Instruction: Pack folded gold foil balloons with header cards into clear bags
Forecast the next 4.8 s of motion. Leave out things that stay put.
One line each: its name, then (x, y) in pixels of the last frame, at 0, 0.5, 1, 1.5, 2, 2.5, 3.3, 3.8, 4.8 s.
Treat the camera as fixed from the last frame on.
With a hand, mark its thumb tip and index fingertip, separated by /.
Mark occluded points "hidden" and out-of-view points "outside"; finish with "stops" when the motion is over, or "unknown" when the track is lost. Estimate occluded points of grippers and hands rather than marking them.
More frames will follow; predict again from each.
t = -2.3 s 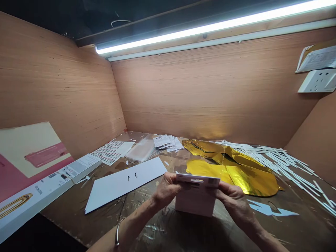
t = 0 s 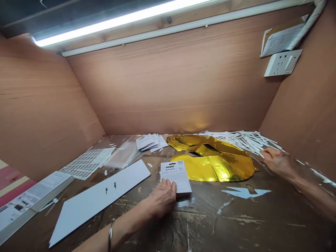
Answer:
bagged balloon pack with white header card: (176, 178) (177, 171) (175, 178) (174, 183) (176, 187) (178, 189) (170, 193) (158, 162) (146, 140)
thin white straw: hidden (203, 185) (193, 189) hidden hidden hidden hidden hidden hidden
gold foil balloon: (215, 167) (215, 167) (215, 167) (215, 167) (215, 167) (215, 167) (215, 167) (215, 167) (207, 171)
left hand: (169, 195)/(174, 185) (180, 186)/(181, 188) (178, 197)/(178, 197) (183, 200)/(176, 194) (183, 195)/(180, 177) (184, 197)/(182, 179) (166, 213)/(170, 222) (147, 173)/(141, 166) (146, 136)/(145, 135)
right hand: (261, 153)/(258, 156) (216, 190)/(214, 195) (196, 187)/(194, 189) (192, 205)/(189, 204) (193, 206)/(196, 211) (261, 194)/(251, 185) (188, 204)/(190, 202) (172, 173)/(171, 166) (233, 153)/(233, 156)

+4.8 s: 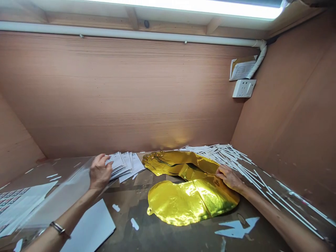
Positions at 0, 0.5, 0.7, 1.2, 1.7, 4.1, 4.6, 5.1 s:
gold foil balloon: (193, 199) (198, 194) (199, 193) (210, 189) (214, 196) outside outside outside
left hand: (112, 160)/(112, 160) (214, 213)/(209, 190) (212, 207)/(205, 185) (203, 159)/(205, 165) (202, 168)/(207, 171) (73, 243)/(85, 230) (86, 229)/(87, 224) outside
right hand: (217, 173)/(218, 176) (214, 173)/(214, 177) (215, 170)/(215, 174) (222, 143)/(222, 143) (222, 158)/(218, 155) unknown

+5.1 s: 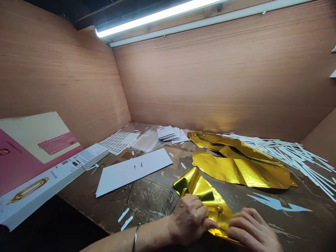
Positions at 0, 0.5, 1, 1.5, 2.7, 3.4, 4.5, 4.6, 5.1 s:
gold foil balloon: (207, 200) (193, 198) (203, 201) (214, 209) (195, 203) (193, 194) (196, 191) stops
left hand: (215, 223)/(205, 221) (189, 231)/(186, 234) (196, 239)/(207, 226) outside/(220, 226) (206, 245)/(201, 236) (203, 246)/(200, 213) (185, 188)/(191, 186) (186, 188)/(191, 186) (185, 194)/(187, 183)

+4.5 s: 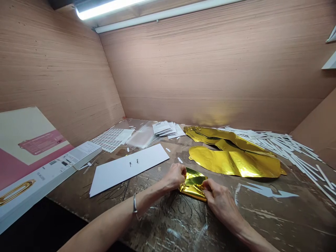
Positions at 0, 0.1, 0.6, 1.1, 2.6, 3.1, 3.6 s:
gold foil balloon: (193, 185) (194, 184) (195, 185) (197, 185) hidden hidden (205, 183)
white folding header card: (131, 167) (131, 167) (131, 167) (131, 167) (131, 167) (133, 164) (156, 176)
left hand: (182, 182)/(188, 180) (183, 182)/(188, 180) (182, 188)/(184, 177) (194, 201)/(199, 189) (154, 188)/(153, 170) (139, 175)/(132, 171) (154, 187)/(158, 179)

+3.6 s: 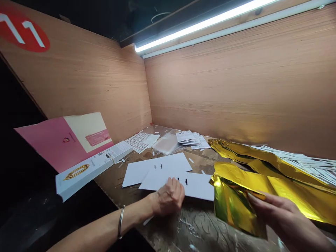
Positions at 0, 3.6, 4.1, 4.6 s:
gold foil balloon: (237, 204) (260, 193) (228, 211) (224, 204)
white folding header card: (181, 183) (170, 164) (197, 191) (214, 195)
left hand: (178, 195)/(181, 187) (151, 146)/(147, 142) (166, 161)/(168, 161) (213, 204)/(210, 181)
right hand: (245, 199)/(241, 205) (274, 195)/(272, 185) (233, 206)/(234, 214) (231, 199)/(232, 206)

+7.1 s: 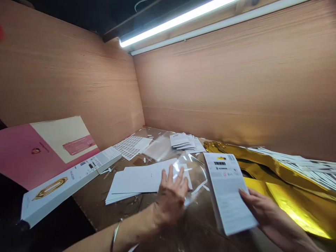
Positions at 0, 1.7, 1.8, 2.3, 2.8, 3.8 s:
white folding header card: (230, 193) outside outside outside (235, 249) (237, 232)
clear plastic bag: (190, 178) hidden (198, 179) (198, 179) (203, 189) (237, 232)
right hand: (236, 192)/(227, 187) outside outside outside (252, 243)/(240, 237) (248, 242)/(236, 233)

